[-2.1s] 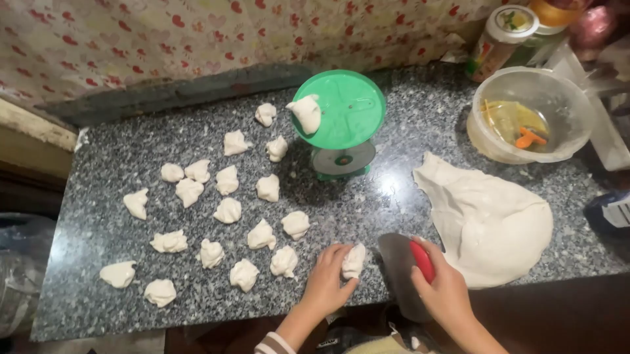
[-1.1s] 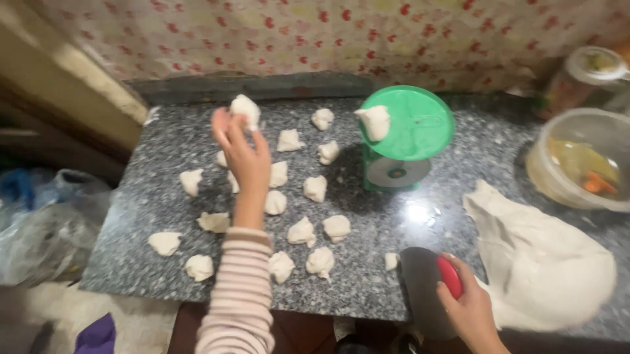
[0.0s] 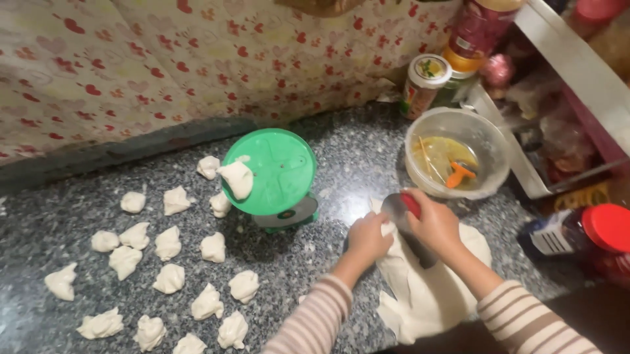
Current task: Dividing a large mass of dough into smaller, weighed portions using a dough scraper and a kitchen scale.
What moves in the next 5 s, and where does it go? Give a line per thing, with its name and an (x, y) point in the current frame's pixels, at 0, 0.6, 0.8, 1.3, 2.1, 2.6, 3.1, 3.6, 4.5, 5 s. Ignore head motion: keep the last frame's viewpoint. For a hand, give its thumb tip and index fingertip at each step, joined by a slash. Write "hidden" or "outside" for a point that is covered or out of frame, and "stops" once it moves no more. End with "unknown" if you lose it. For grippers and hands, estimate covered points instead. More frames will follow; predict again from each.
dough scraper with red handle: (408, 224) (416, 240) (396, 241) (373, 274) (290, 317) (342, 323) (350, 281) (329, 304) (352, 324) (296, 318)
large mass of dough: (433, 280) (437, 281) (442, 273) (436, 261) (436, 270) stops
small dough piece: (237, 178) (237, 178) (237, 178) (237, 178) (237, 178) (237, 178) (126, 246) outside (14, 346) (14, 346)
small dough piece: hidden hidden hidden hidden (258, 310) (272, 175) (276, 181) stops
small dough piece: hidden hidden hidden hidden hidden hidden hidden hidden (323, 306) (292, 326)
left hand: (391, 235)/(387, 223) (366, 305)/(356, 297) (365, 315)/(353, 304) (313, 312)/(310, 284) (253, 327)/(241, 316) (294, 206)/(280, 171) (101, 271)/(78, 268) (48, 343)/(15, 340) (321, 313)/(322, 295) (288, 351)/(284, 342)
right hand: (407, 215)/(405, 193) (417, 228)/(407, 206) (401, 241)/(392, 220) (380, 267)/(380, 238) (293, 304)/(297, 277) (352, 315)/(359, 285) (349, 293)/(351, 265) (341, 306)/(344, 279) (360, 323)/(362, 289) (301, 318)/(300, 291)

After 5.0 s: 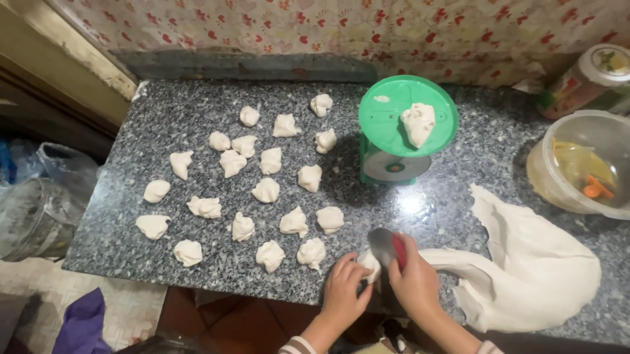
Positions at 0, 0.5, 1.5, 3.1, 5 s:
dough scraper with red handle: (388, 256) (448, 267) (408, 283) (386, 262) (416, 268)
small dough piece: (418, 124) (418, 124) (373, 287) (225, 266) (225, 266)
small dough piece: (369, 265) (361, 118) (133, 258) stops
small dough piece: hidden hidden hidden (382, 280) (443, 123)
left hand: (371, 281)/(370, 272) (382, 135)/(380, 130) (372, 297)/(376, 277) (377, 298)/(379, 286) (207, 250)/(198, 239)
right hand: (395, 257)/(398, 234) (460, 263)/(476, 242) (418, 292)/(418, 260) (399, 268)/(389, 246) (426, 273)/(433, 245)

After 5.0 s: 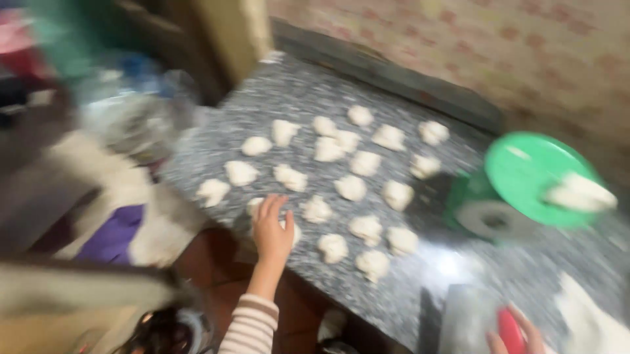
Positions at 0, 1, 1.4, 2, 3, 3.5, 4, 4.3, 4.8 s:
dough scraper with red handle: (480, 323) (481, 319) outside outside (459, 321) (499, 348) outside outside (499, 331)
small dough piece: (581, 194) (581, 194) (581, 194) (510, 265) (396, 222) (300, 154) stops
small dough piece: hidden (447, 284) (517, 166) (510, 166) stops
left hand: (288, 212)/(286, 199) (454, 292)/(454, 280) (549, 188)/(552, 170) (521, 289)/(536, 251) (399, 218)/(399, 220) (321, 152)/(300, 138) (512, 298)/(524, 278) (558, 307)/(566, 287) (476, 340)/(481, 330)
right hand: (490, 333)/(510, 308) (498, 317)/(511, 296) outside/(579, 345) outside/(540, 342) (469, 324)/(481, 299) outside/(536, 334) outside outside (504, 350)/(518, 318)

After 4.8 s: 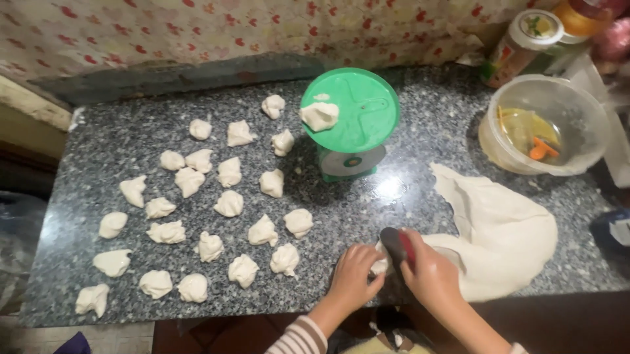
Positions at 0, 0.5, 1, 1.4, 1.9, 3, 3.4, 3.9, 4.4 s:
dough scraper with red handle: (397, 251) (399, 257) (437, 271) (412, 258) (383, 266) (412, 260) (440, 280) (443, 271) (401, 249)
small dough piece: (319, 116) (319, 116) (330, 112) (356, 229) (347, 251) (334, 263) (329, 267) stops
small dough piece: (379, 265) (348, 176) (368, 121) (368, 121) (368, 121) (368, 121) (368, 121) (395, 226) (383, 263)
small dough piece: hidden hidden hidden hidden hidden (364, 220) (318, 109) (317, 114) (317, 114)
left hand: (384, 271)/(384, 260) (356, 195)/(345, 186) (350, 121)/(350, 106) (359, 230)/(357, 221) (353, 265)/(340, 243) (377, 238)/(366, 217) (370, 123)/(353, 98) (410, 241)/(403, 221) (392, 270)/(388, 251)
right hand: (407, 263)/(404, 231) (410, 252)/(414, 227) (451, 271)/(460, 245) (429, 275)/(414, 245) (394, 256)/(400, 232) (424, 255)/(426, 232) (455, 276)/(460, 251) (457, 268)/(461, 243) (408, 265)/(410, 235)

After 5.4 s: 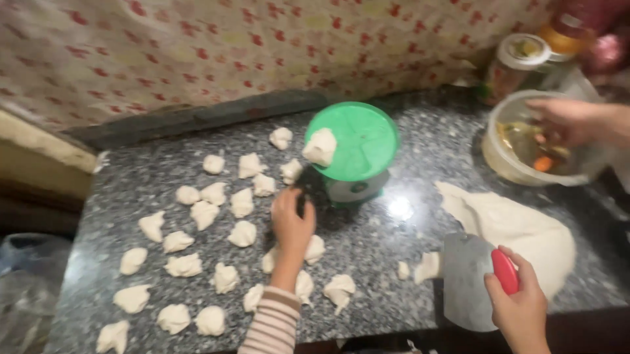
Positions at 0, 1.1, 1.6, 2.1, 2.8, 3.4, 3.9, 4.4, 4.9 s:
dough scraper with red handle: (476, 280) (431, 276) (452, 292) (457, 284) (399, 256) (454, 269) (455, 291) (435, 295) (388, 274)
small dough piece: (320, 147) (320, 147) (320, 147) (374, 234) (337, 190) (305, 152) (327, 137) stops
small dough piece: hidden (375, 231) (369, 156) (369, 156) (369, 156) (369, 156) (368, 157) (392, 288) (383, 292)
left hand: (306, 202)/(301, 191) (389, 247)/(365, 218) (409, 168)/(371, 113) (383, 250)/(374, 234) (396, 303)/(397, 282) (306, 161)/(304, 156) (392, 169)/(372, 143) (405, 301)/(386, 267) (382, 306)/(380, 283)
right hand: (492, 277)/(502, 250) (446, 271)/(451, 246) (467, 293)/(471, 264) (474, 282)/(474, 254) (408, 271)/(405, 239) (470, 264)/(469, 233) (469, 289)/(468, 258) (446, 293)/(447, 261) (401, 291)/(394, 261)

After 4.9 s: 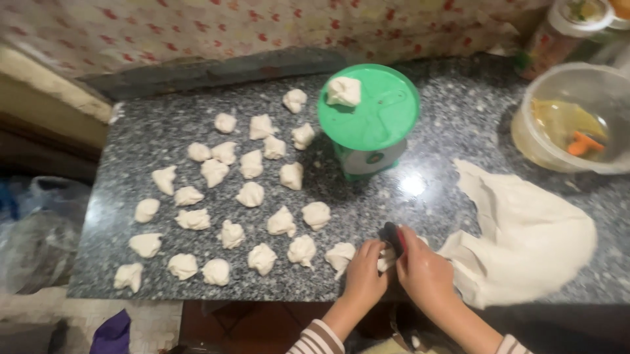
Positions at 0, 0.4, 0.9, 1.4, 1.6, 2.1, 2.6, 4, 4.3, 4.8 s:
dough scraper with red handle: (394, 239) (404, 252) (424, 234) (416, 237) (413, 239) (403, 242) (507, 295) (511, 250) (533, 260) (514, 259)
small dough piece: (386, 258) (251, 191) (68, 149) (178, 150) stops
small dough piece: hidden hidden hidden hidden hidden hidden hidden (444, 205) (434, 201) (416, 100)
left hand: (384, 268)/(385, 247) (236, 209)/(216, 194) (0, 160)/outside (161, 197)/(139, 197) (192, 228)/(180, 218) (310, 246)/(305, 225) (435, 209)/(442, 182) (456, 158)/(461, 144) (435, 213)/(444, 207) (422, 109)/(411, 80)
right hand: (405, 256)/(402, 227) (412, 252)/(416, 219) (435, 247)/(441, 216) (423, 175)/(422, 151) (360, 178)/(356, 156) (414, 252)/(421, 224) (524, 302)/(555, 281) (536, 252)/(559, 231) (558, 263)/(588, 243) (534, 257)/(559, 236)

